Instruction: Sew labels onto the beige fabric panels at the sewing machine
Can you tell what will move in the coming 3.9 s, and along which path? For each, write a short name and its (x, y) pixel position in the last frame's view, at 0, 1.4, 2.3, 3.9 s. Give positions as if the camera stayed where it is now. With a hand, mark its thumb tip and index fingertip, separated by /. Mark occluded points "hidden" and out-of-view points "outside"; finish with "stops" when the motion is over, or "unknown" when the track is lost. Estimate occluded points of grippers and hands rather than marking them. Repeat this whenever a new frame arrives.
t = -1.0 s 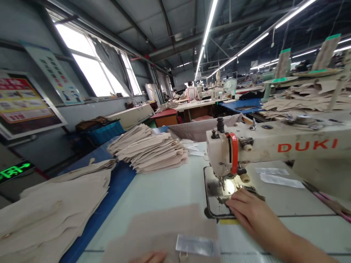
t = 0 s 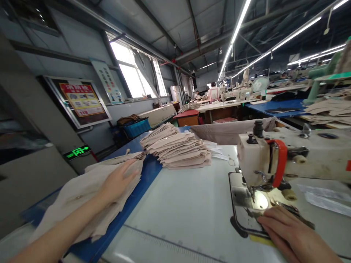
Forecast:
beige fabric panel: (85, 197) (91, 187) (201, 213) (207, 194)
left hand: (141, 168)/(138, 164) (111, 163)/(122, 161) (240, 220)/(242, 207) (240, 211)/(242, 193)
right hand: (265, 227)/(258, 227) (265, 224)/(258, 230) (262, 216)/(259, 222) unknown

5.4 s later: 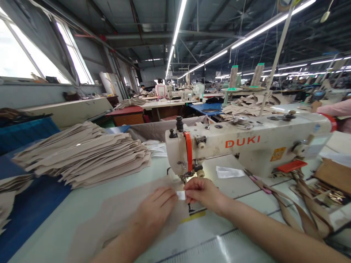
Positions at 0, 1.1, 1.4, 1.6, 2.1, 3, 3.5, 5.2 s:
beige fabric panel: (129, 223) (136, 217) (135, 213) (136, 211) (132, 220) (139, 208) (138, 207) hidden
white satin label: (175, 195) (178, 191) (176, 192) (174, 194) (171, 196) (173, 188) (172, 188) hidden
left hand: (170, 202)/(180, 199) (177, 196)/(183, 201) (174, 196)/(183, 199) (175, 195)/(183, 198) (173, 204)/(183, 200) (181, 200)/(187, 191) (181, 199)/(187, 189) unknown

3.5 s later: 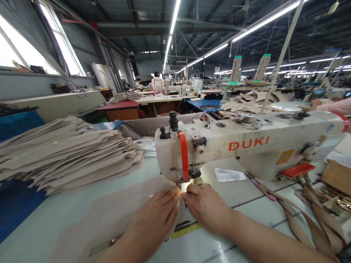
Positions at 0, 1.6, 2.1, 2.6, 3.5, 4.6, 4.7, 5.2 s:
beige fabric panel: (121, 223) hidden (6, 141) (21, 136) stops
beige fabric panel: hidden hidden hidden hidden outside (96, 253) stops
white satin label: hidden hidden hidden hidden (233, 180) (226, 173) (226, 172) (222, 174)
right hand: (187, 201)/(184, 203) (186, 208)/(182, 215) unknown

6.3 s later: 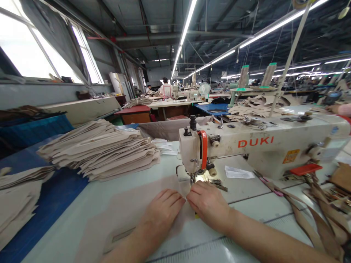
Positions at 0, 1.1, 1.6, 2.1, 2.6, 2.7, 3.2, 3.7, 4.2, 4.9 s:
beige fabric panel: (134, 221) (134, 221) (134, 221) (134, 221) (134, 221) (134, 221) (138, 220) (140, 219) (140, 215) (143, 212)
left hand: (177, 202)/(186, 203) (172, 198)/(178, 202) (173, 198)/(178, 201) (175, 196)/(178, 198) (174, 196)/(179, 199) (173, 196)/(181, 197) (177, 194)/(180, 199) (178, 197)/(184, 202) (181, 198)/(188, 200) (180, 200)/(189, 199)
right hand: (188, 197)/(192, 204) (179, 254)/(168, 232) (201, 211)/(177, 206) (229, 194)/(195, 189) (231, 189)/(206, 192) (233, 188)/(207, 191) (200, 229)/(190, 220) (196, 233)/(190, 226) (197, 230)/(191, 225) (195, 213)/(192, 208)

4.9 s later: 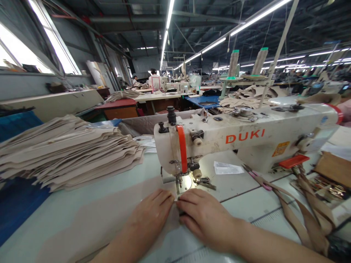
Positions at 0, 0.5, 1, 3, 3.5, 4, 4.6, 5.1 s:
beige fabric panel: (112, 230) (113, 230) (123, 222) hidden hidden (30, 138) stops
white satin label: (157, 200) (157, 201) (163, 194) hidden hidden hidden hidden hidden
left hand: (164, 205)/(174, 203) (167, 215)/(176, 200) (176, 204)/(182, 192) unknown
right hand: (179, 221)/(176, 215) (178, 216)/(178, 207) (185, 198)/(184, 197) (188, 202)/(185, 207) (189, 202)/(184, 209) (189, 208)/(184, 211) (190, 210)/(184, 207) (190, 210)/(185, 208)

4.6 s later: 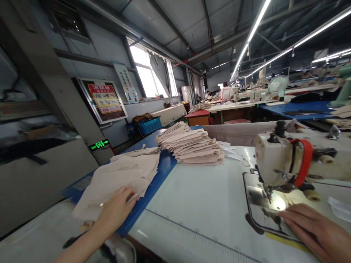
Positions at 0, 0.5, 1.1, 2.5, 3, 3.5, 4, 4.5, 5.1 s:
beige fabric panel: (112, 186) (111, 189) (112, 190) (110, 178) (212, 203) (213, 192) (219, 188) stops
white satin label: hidden hidden hidden hidden outside outside outside outside (272, 206)
left hand: (138, 195)/(136, 198) (126, 187)/(127, 194) (125, 207)/(126, 209) (132, 177)/(139, 167) (238, 220)/(253, 214) (254, 207)/(254, 192) (258, 214)/(255, 192) (257, 215)/(255, 193) (263, 204)/(267, 209)
right hand: (286, 222)/(275, 216) (287, 223)/(276, 217) (288, 224)/(278, 219) (285, 220)/(275, 218) (283, 222)/(272, 218) (280, 224)/(278, 227) outside outside (269, 210)/(271, 215)

